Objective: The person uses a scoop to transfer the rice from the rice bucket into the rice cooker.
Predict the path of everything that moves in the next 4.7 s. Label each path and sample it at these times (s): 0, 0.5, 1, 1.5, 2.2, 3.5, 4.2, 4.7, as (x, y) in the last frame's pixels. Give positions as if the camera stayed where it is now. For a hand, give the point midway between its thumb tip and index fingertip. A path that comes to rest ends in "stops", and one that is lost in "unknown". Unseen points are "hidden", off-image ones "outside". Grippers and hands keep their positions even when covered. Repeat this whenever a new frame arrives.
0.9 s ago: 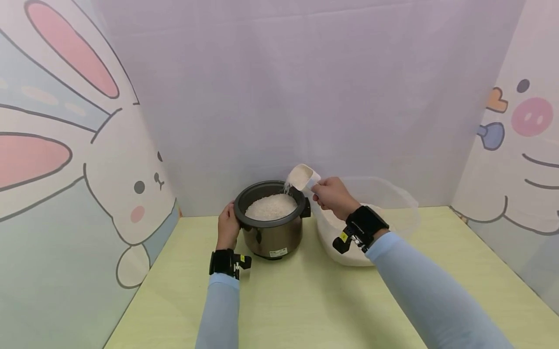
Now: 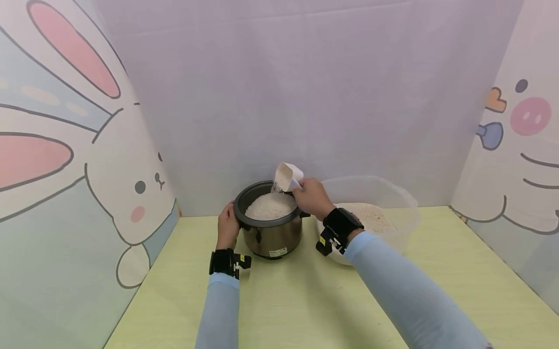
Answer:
white plastic rice scoop: (290, 178) (283, 181) (279, 182) (277, 181) (279, 186) (337, 180) (364, 204) (359, 215)
right hand: (296, 190) (292, 197) (288, 198) (287, 196) (291, 200) (347, 195) (371, 220) (368, 224)

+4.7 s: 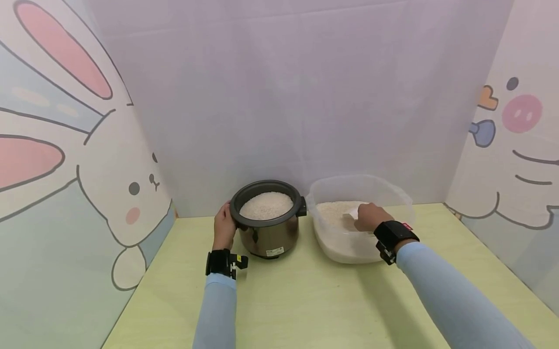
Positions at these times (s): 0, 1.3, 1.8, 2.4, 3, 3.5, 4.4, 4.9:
white plastic rice scoop: (355, 213) (339, 221) (338, 216) (341, 202) (344, 183) (318, 174) (295, 177) (286, 180)
right hand: (364, 222) (351, 225) (353, 218) (358, 206) (357, 189) (330, 181) (308, 191) (295, 191)

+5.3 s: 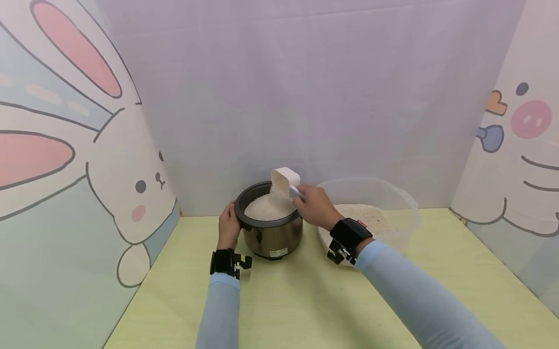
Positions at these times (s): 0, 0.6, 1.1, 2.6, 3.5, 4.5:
white plastic rice scoop: (286, 183) (283, 184) (282, 186) (281, 177) (320, 179) (315, 214)
right hand: (300, 199) (297, 202) (298, 204) (297, 192) (327, 194) (310, 229)

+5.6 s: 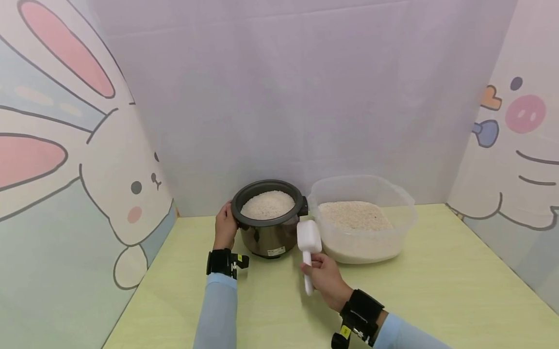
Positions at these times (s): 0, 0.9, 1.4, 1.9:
right hand: (306, 261) (314, 267) (315, 268) unknown

